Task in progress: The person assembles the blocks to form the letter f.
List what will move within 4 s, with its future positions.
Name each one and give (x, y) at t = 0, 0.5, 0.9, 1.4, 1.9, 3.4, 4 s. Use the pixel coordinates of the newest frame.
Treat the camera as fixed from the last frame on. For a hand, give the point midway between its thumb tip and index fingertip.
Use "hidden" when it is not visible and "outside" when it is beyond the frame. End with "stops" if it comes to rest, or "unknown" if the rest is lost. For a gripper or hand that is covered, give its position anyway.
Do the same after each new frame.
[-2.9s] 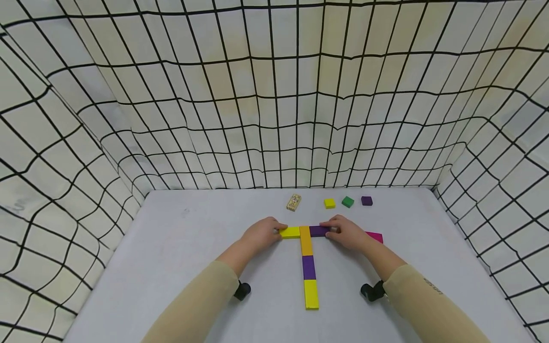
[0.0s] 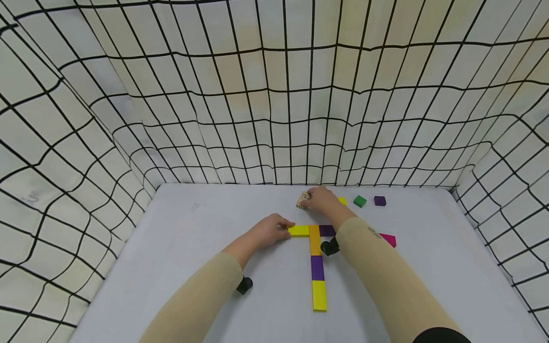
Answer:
patterned wooden block: (303, 200) (309, 205) (312, 212) (313, 215) stops
right hand: (294, 198) (297, 201) (299, 209) (300, 213) (300, 214) (336, 209) (366, 226)

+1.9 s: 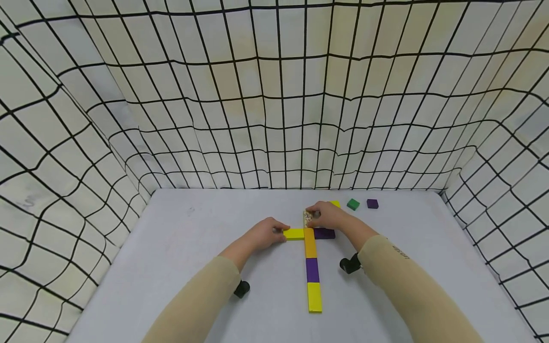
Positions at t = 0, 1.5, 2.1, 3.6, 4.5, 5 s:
magenta block: (381, 240) (381, 240) (381, 240) (374, 239) (371, 235) (368, 235)
right hand: (295, 217) (330, 212) (360, 227) (362, 235) (359, 233) (357, 227)

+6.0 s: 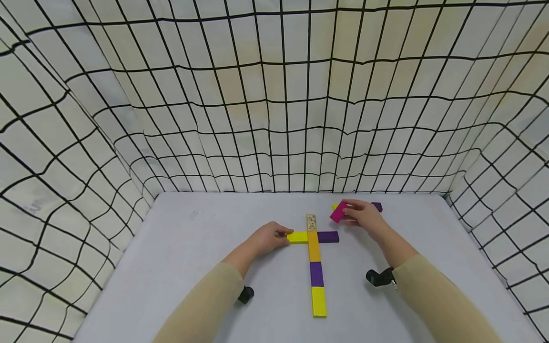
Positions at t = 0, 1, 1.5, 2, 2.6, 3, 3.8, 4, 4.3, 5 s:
magenta block: (339, 212) (319, 205) (318, 208) (318, 208) (318, 207) stops
right hand: (332, 205) (310, 199) (309, 203) (309, 209) (309, 208) (306, 208) stops

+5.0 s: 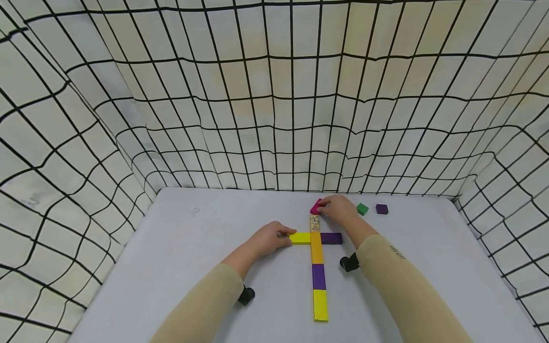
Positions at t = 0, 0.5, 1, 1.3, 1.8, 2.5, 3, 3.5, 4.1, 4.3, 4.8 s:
small yellow square block: hidden hidden hidden hidden (342, 210) (339, 208) (334, 203) (331, 199) stops
right hand: (308, 207) (308, 208) (309, 204) (316, 203) (331, 205) (329, 208) (325, 203) (323, 199) stops

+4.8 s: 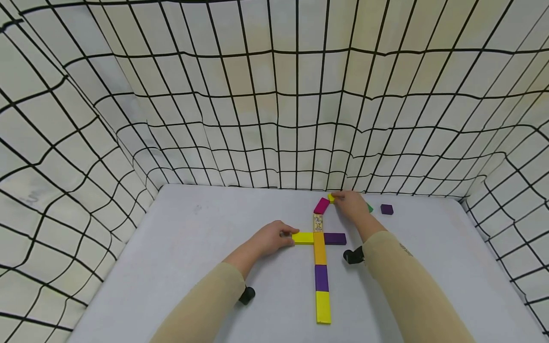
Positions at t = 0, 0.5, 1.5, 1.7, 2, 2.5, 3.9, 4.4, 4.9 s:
small green square block: (371, 209) (371, 209) (371, 209) (366, 209) (365, 208) (355, 205) (345, 200) stops
right hand: (323, 198) (324, 196) (353, 202) (355, 207) (355, 207) (346, 203) (336, 197) (336, 196) (344, 194)

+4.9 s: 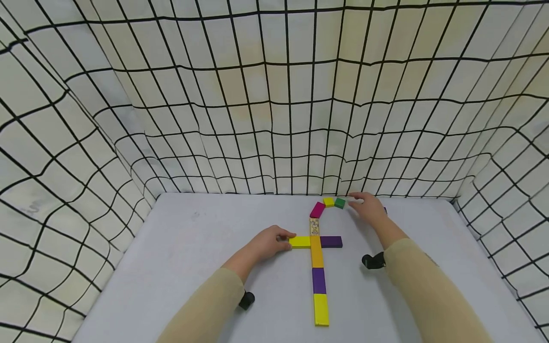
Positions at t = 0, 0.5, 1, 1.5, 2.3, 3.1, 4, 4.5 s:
small purple square block: (385, 211) (385, 211) (381, 211) (380, 213) (367, 218) (361, 217) (350, 212) (348, 211)
right hand: (339, 198) (363, 200) (371, 207) (370, 210) (355, 214) (351, 214) (341, 211) (339, 209)

